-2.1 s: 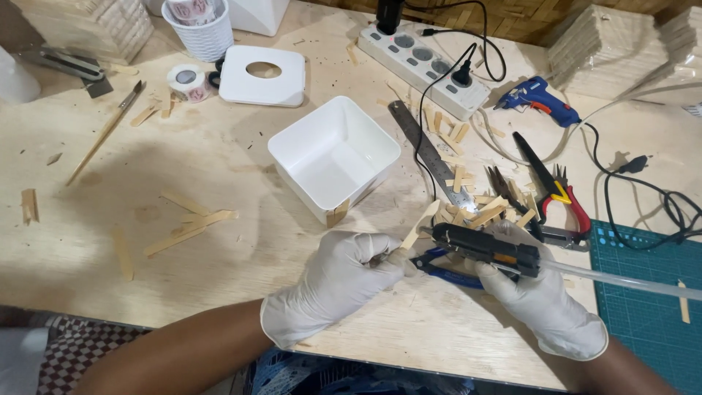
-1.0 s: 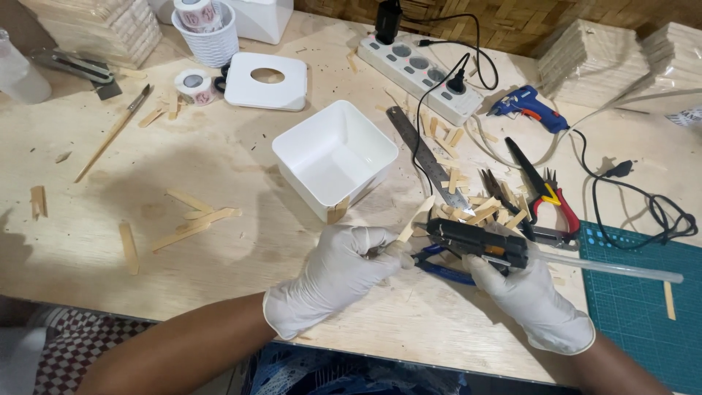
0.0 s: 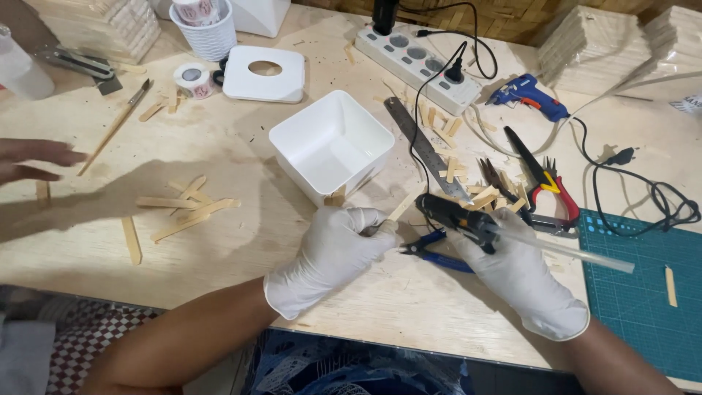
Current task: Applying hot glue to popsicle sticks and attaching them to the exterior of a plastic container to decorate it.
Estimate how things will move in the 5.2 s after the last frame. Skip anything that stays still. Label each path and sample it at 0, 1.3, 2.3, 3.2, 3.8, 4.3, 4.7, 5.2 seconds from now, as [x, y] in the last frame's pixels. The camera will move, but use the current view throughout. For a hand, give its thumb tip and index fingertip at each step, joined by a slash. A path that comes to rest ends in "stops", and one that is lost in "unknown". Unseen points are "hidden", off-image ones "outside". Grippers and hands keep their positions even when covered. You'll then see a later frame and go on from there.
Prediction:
white plastic container: [331, 147] [331, 147] [343, 147] [380, 162] [382, 170] [387, 174] stops
black hot glue gun: [458, 221] [429, 130] stops
wooden popsicle stick: [401, 208] [377, 213] [486, 171] [418, 217] [406, 220] stops
left hand: [393, 231]/[390, 235] [366, 240]/[384, 243] [306, 213]/[330, 187] [391, 219]/[401, 199] [397, 226]/[412, 199] [409, 216]/[415, 189] [403, 216]/[410, 190] [402, 224]/[406, 202]
right hand: [449, 226]/[470, 225] [406, 231]/[387, 228] [486, 192]/[476, 194] [439, 224]/[441, 210] [430, 232]/[429, 216] [428, 229]/[426, 217] [425, 234]/[423, 223] [423, 242]/[417, 228]

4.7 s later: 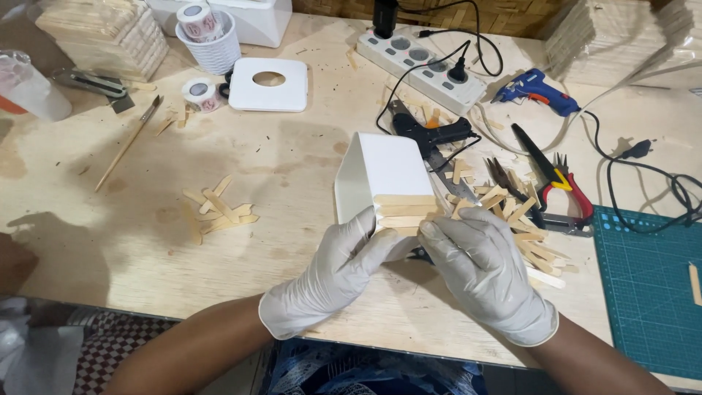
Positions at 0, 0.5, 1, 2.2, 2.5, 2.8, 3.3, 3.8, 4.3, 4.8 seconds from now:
white plastic container: [386, 184] [385, 185] [380, 189] [385, 186] [385, 186] [381, 181] [302, 157] [295, 143] stops
wooden popsicle stick: [404, 232] [402, 233] [393, 217] [403, 236] [404, 238] [405, 232] hidden hidden hidden hidden
bunch of popsicle stick pieces: [218, 210] [218, 210] [218, 210] [218, 210] [218, 210] [218, 210] [218, 210] [227, 211] [235, 212] [206, 237]
left hand: [401, 226]/[407, 200] [401, 234]/[405, 212] [381, 218]/[383, 187] [397, 247]/[398, 220] [396, 249]/[405, 219] [403, 247]/[408, 215] [338, 198]/[349, 182] [223, 160]/[213, 161] [226, 217]/[228, 198] [215, 250]/[201, 216]
right hand: [425, 242]/[422, 232] [424, 250]/[416, 237] [451, 200]/[443, 188] [421, 247]/[442, 214] [425, 246]/[442, 217] [422, 246]/[441, 212] [437, 204]/[428, 195] [432, 213]/[423, 208] [391, 239]/[384, 238] [236, 240]/[223, 216]

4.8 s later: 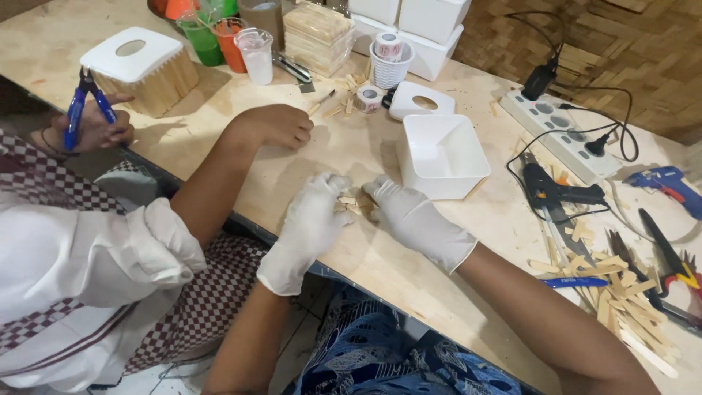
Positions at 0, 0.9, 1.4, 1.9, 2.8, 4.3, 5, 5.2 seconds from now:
black hot glue gun: [554, 191] [554, 191] [554, 191] [554, 191] [554, 191] [536, 187] [621, 171] [653, 173]
wooden popsicle stick: hidden hidden hidden hidden hidden [516, 148] [548, 147] [528, 167]
bunch of popsicle stick pieces: [351, 204] [413, 214] [485, 245] [638, 307] hidden hidden hidden hidden
left hand: [350, 218]/[350, 188] [331, 222]/[332, 219] [450, 245]/[456, 227] [461, 167]/[463, 155] [454, 183]/[445, 176] [517, 163]/[539, 156] [538, 168]/[539, 162] [534, 171]/[526, 158]
right hand: [371, 216]/[366, 194] [408, 237]/[415, 222] [498, 261]/[499, 245] [641, 312]/[652, 323] [654, 280]/[631, 259] [559, 214]/[561, 183] [600, 199]/[611, 174] [625, 179]/[635, 168]

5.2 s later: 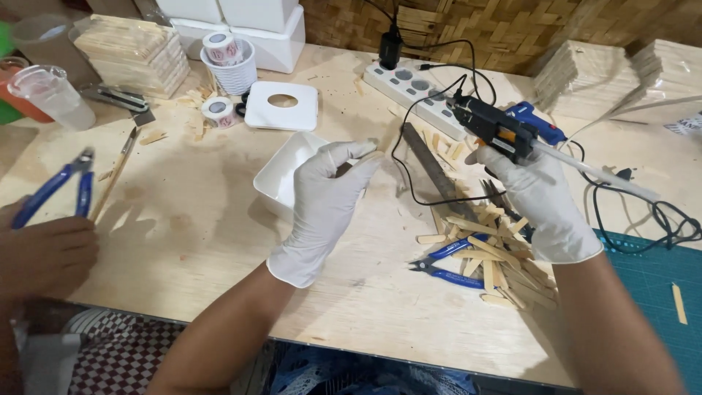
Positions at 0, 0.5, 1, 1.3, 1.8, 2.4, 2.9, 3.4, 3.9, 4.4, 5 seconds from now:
black hot glue gun: [493, 125] [466, 150] [461, 155] [461, 153] [459, 154] [458, 155] [455, 156] [455, 156] [448, 159] [423, 134] [370, 123]
wooden popsicle stick: [374, 156] [395, 142] [399, 149] [399, 149] [398, 150] [398, 149] [397, 149] [397, 147] [390, 150] [310, 90] [275, 95]
left hand: [380, 159]/[371, 146] [387, 172]/[377, 185] [388, 178]/[389, 176] [388, 180]/[391, 176] [389, 181]/[391, 177] [395, 182]/[389, 172] [393, 181]/[387, 172] [392, 180]/[385, 172] [384, 183]/[377, 174] [313, 122]/[310, 116] [279, 122]/[274, 108]
right hand: [469, 139]/[477, 125] [465, 165]/[453, 161] [462, 169]/[449, 174] [459, 168]/[446, 176] [456, 167]/[450, 196] [447, 177]/[446, 201] [448, 177]/[449, 202] [446, 177]/[446, 204] [432, 174]/[444, 202] [440, 154]/[438, 123] [393, 132]/[383, 92]

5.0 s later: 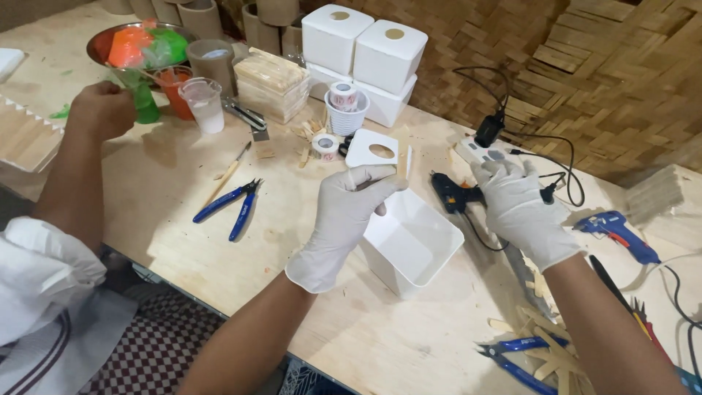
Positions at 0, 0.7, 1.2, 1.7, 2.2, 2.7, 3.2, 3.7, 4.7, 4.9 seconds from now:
white plastic container: [410, 244] [410, 244] [401, 231] [473, 270] [477, 269] [485, 274] [486, 282] [485, 284] stops
wooden popsicle stick: [403, 158] [510, 262] [536, 265] [517, 301] [503, 295] [499, 302] [484, 301] [495, 305] stops
left hand: [399, 181]/[396, 168] [503, 287]/[496, 268] [438, 278]/[427, 263] [476, 294]/[481, 256] [476, 301]/[494, 284] [499, 301]/[510, 274] [487, 300]/[497, 274] [484, 304]/[496, 279] [492, 310]/[507, 284] [493, 310]/[507, 286]
right hand: [476, 207]/[476, 169] [487, 289]/[502, 285] [525, 289]/[544, 284] [530, 316]/[543, 318] [529, 315]/[537, 312] [533, 304]/[520, 309] [567, 346]/[549, 322] [515, 315]/[534, 297] [512, 317]/[529, 307] [512, 320]/[532, 310]

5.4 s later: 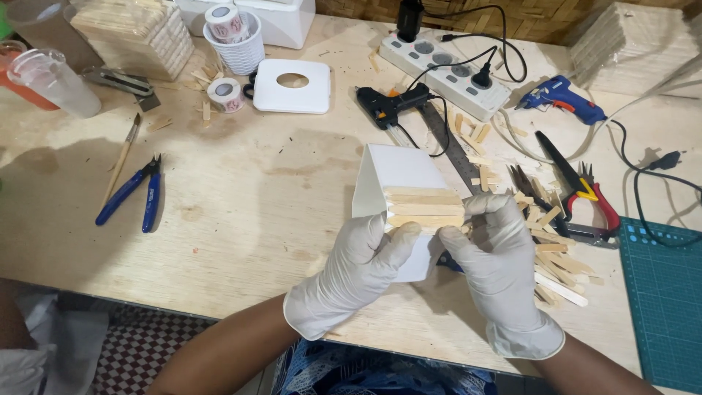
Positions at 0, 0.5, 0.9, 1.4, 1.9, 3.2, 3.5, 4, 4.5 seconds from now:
white plastic container: [406, 205] [408, 206] [411, 203] [411, 187] [405, 186] [358, 234] stops
wooden popsicle stick: [428, 223] [431, 232] [429, 233] [434, 241] [434, 241] hidden hidden hidden hidden
left hand: [416, 229]/[430, 199] [426, 245]/[441, 216] [425, 242]/[437, 215] [441, 251]/[436, 239] [450, 245]/[430, 244] [290, 201]/[281, 188] [278, 197]/[282, 191] [359, 140]/[357, 142] [347, 135]/[363, 154]
right hand: [443, 230]/[469, 213] [443, 242]/[472, 216] [440, 240]/[469, 218] [433, 239]/[469, 214] [428, 244]/[464, 209] [578, 145]/[558, 172] [608, 143]/[592, 167] [540, 172]/[565, 135] [505, 221]/[503, 213]

